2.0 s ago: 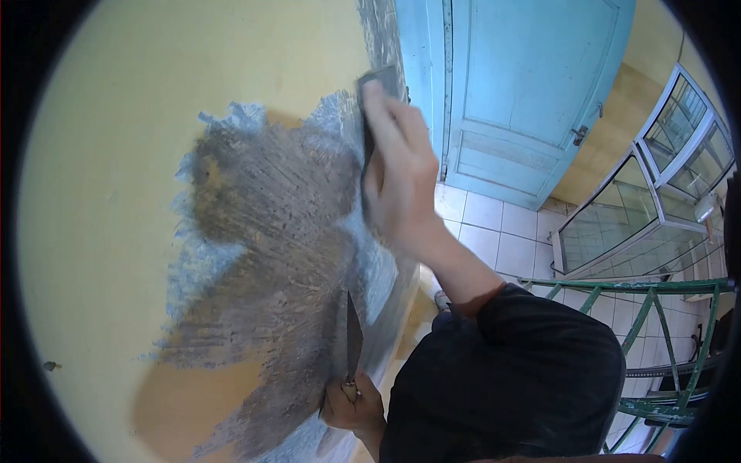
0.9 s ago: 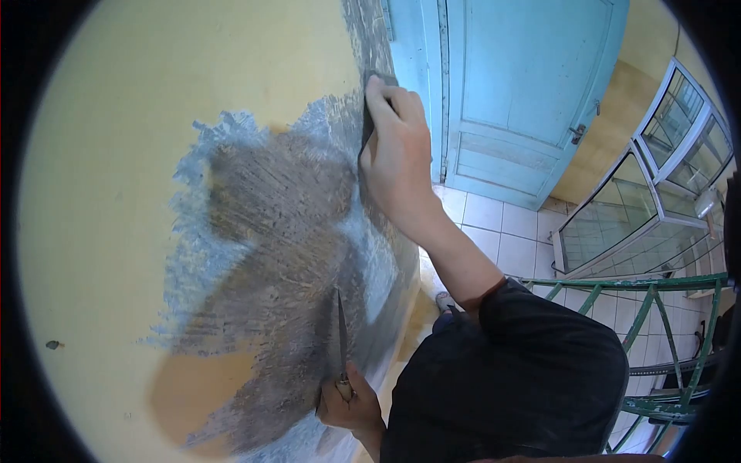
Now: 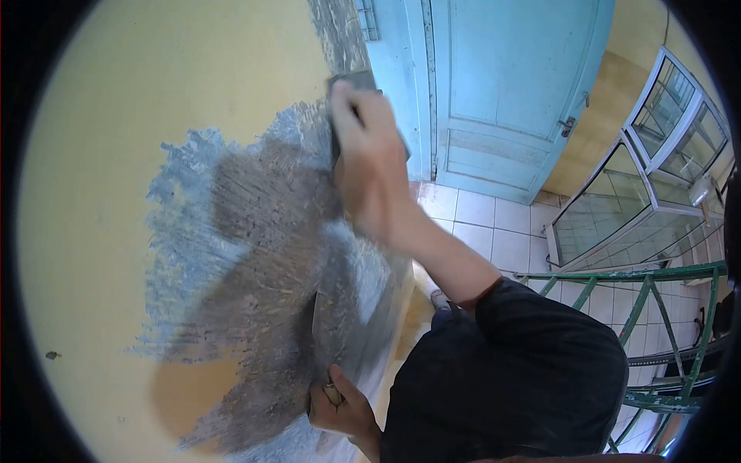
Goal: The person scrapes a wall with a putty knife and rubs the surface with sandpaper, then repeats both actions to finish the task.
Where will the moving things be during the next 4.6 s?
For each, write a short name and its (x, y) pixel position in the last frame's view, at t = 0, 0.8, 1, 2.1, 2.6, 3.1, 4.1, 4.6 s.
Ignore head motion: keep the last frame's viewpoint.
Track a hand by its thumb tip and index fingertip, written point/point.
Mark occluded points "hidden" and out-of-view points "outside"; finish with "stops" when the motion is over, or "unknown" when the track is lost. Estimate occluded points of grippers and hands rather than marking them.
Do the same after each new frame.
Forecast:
dark sandpaper sheet: (365, 122) (366, 124) (367, 119) (367, 131) (365, 129) (367, 132) (366, 136) (367, 125)
right hand: (351, 131)/(340, 83) (342, 131)/(331, 89) (339, 131)/(334, 97) (328, 124)/(336, 87) (316, 138)/(318, 110) (327, 114)/(335, 98) (334, 125)/(328, 95) (341, 114)/(335, 84)

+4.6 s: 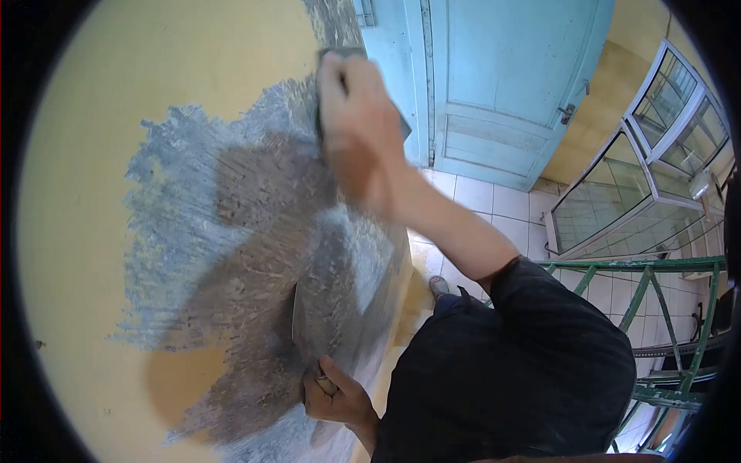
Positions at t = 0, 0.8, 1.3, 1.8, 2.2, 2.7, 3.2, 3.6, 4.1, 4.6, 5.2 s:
putty knife with wooden handle: (313, 343) (311, 344) (309, 343) (310, 345) (312, 343) (312, 344) (312, 343) (309, 343) (320, 344) (367, 309) (385, 278)
dark sandpaper sheet: (359, 101) (351, 116) (362, 107) (357, 109) (349, 105) (360, 96) (351, 102) (370, 86) (396, 80) (419, 188) (423, 238)
left hand: (319, 357)/(325, 365) (316, 358)/(326, 369) (318, 360)/(321, 364) (319, 362)/(322, 367) (317, 358)/(323, 367) (319, 362)/(324, 368) (317, 358)/(329, 372) (317, 359)/(323, 367) (325, 356)/(328, 368) (381, 311)/(378, 328) (420, 264)/(424, 292)
right hand: (332, 90)/(326, 61) (296, 104)/(307, 104) (327, 86)/(330, 77) (314, 106)/(315, 76) (298, 116)/(297, 87) (323, 77)/(326, 62) (298, 101)/(306, 82) (329, 66)/(329, 44) (391, 64)/(383, 46) (427, 167)/(409, 152) (417, 220)/(412, 227)

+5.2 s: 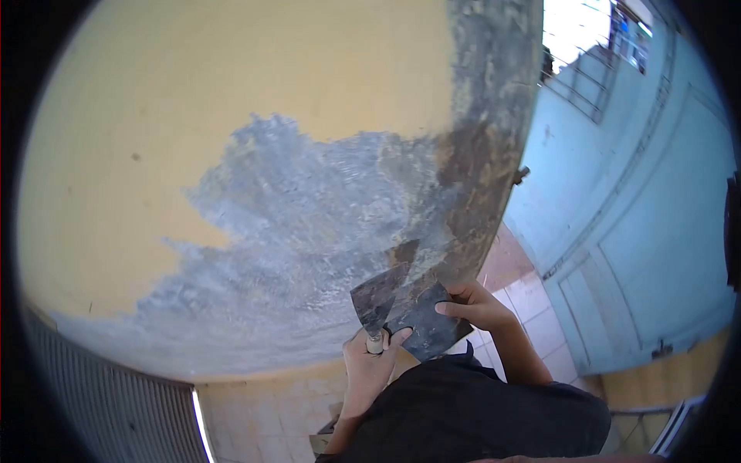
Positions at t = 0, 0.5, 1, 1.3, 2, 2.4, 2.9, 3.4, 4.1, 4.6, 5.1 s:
putty knife with wooden handle: (374, 313) (384, 329) (357, 321) (295, 284) (280, 286) (290, 288) (287, 280) (290, 283) (289, 277) (293, 284) (283, 272)
dark sandpaper sheet: (427, 321) (398, 331) (374, 348) (301, 331) (272, 299) (280, 302) (282, 287) (285, 292) (285, 284) (288, 290) (279, 282)
left hand: (404, 332)/(382, 348) (386, 345)/(377, 347) (357, 352)/(349, 341) (284, 333)/(293, 325) (266, 286)/(272, 292) (266, 283)/(272, 298) (265, 278)/(272, 292) (263, 280)/(272, 301) (267, 272)/(272, 289) (264, 279)/(274, 302) (260, 272)/(267, 287)
right hand: (438, 306)/(431, 306) (397, 316)/(403, 292) (352, 319)/(341, 314) (297, 298)/(299, 298) (289, 331)/(286, 321) (300, 355)/(320, 308) (301, 349)/(312, 300) (301, 351)/(313, 306) (300, 344)/(311, 302) (303, 349)/(316, 308) (293, 341)/(305, 299)

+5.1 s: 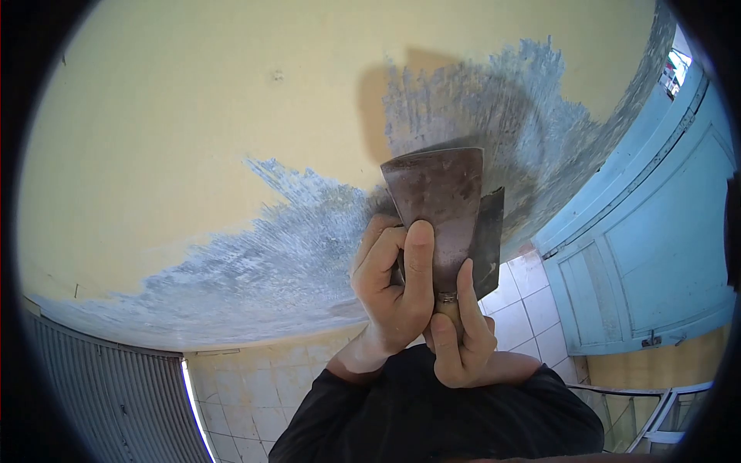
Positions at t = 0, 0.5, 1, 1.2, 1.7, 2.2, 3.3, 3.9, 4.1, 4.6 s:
putty knife with wooden handle: (440, 231) (440, 234) (438, 250) (437, 245) (439, 233) (434, 250) (430, 251) (431, 241) (428, 254) (429, 237)
dark sandpaper sheet: (452, 244) (454, 247) (450, 262) (451, 257) (453, 250) (452, 265) (448, 269) (447, 263) (446, 273) (444, 258)
left hand: (422, 230)/(419, 251) (421, 228)/(419, 250) (418, 245)/(422, 270) (417, 239)/(420, 263) (416, 227)/(419, 256) (412, 240)/(416, 266) (404, 240)/(412, 267) (406, 232)/(412, 258) (403, 247)/(411, 276) (402, 224)/(408, 251)
right hand: (438, 319)/(456, 264) (440, 321)/(457, 267) (440, 327)/(454, 280) (439, 326)/(453, 278) (441, 324)/(459, 267) (436, 342)/(451, 291) (435, 344)/(456, 284) (430, 342)/(447, 282) (430, 344)/(445, 291) (424, 341)/(442, 282)

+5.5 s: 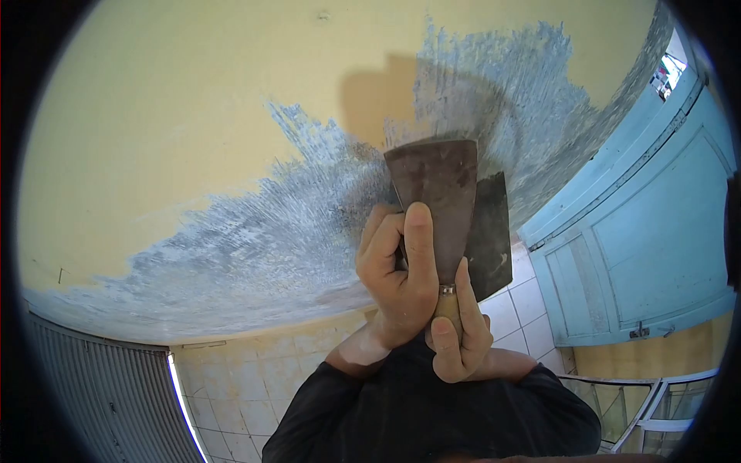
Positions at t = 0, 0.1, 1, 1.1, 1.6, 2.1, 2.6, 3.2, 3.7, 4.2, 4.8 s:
putty knife with wooden handle: (440, 221) (440, 215) (439, 205) (439, 202) (434, 211) (429, 213) (429, 206) (437, 205) (458, 203) (458, 205) (461, 192)
dark sandpaper sheet: (460, 238) (458, 232) (462, 223) (465, 223) (455, 232) (453, 232) (460, 231) (459, 224) (484, 226) (487, 219) (490, 208)
left hand: (419, 212)/(422, 238) (417, 203)/(421, 230) (412, 189)/(421, 224) (411, 189)/(420, 224) (408, 200)/(415, 238) (400, 197)/(408, 234) (402, 191)/(410, 231) (410, 190)/(415, 227) (434, 188)/(440, 225) (437, 191)/(442, 226) (434, 180)/(443, 215)
right hand: (446, 321)/(462, 258) (448, 320)/(465, 254) (442, 315)/(454, 254) (442, 315)/(451, 252) (437, 319)/(448, 260) (434, 319)/(446, 258) (439, 321)/(447, 256) (444, 313)/(448, 256) (470, 313)/(472, 252) (463, 307)/(467, 256) (459, 306)/(479, 251)

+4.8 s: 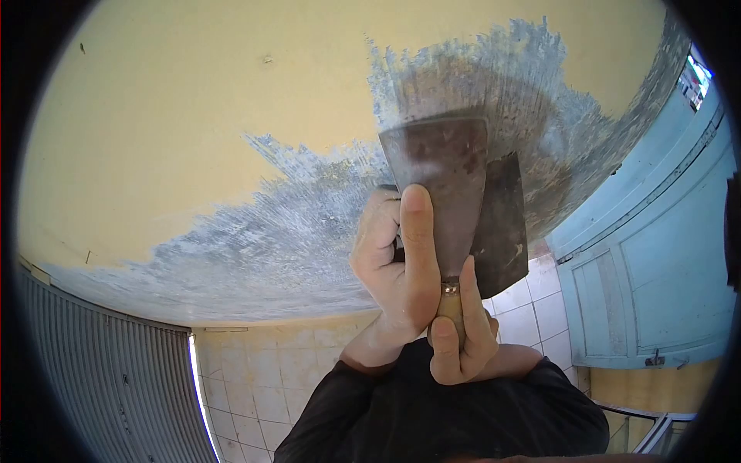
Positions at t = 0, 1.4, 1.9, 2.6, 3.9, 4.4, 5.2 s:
putty knife with wooden handle: (443, 210) (441, 212) (439, 213) (435, 197) (433, 199) (428, 194) (423, 191)
left hand: (410, 198)/(422, 232) (408, 198)/(421, 229) (406, 196)/(418, 227) (401, 179)/(413, 218) (399, 182)/(405, 227) (394, 182)/(404, 224) (386, 179)/(399, 221)
right hand: (437, 323)/(461, 271) (436, 319)/(454, 261) (438, 319)/(456, 260) (437, 314)/(454, 251) (435, 318)/(453, 255) (433, 318)/(452, 255) (429, 318)/(446, 254)

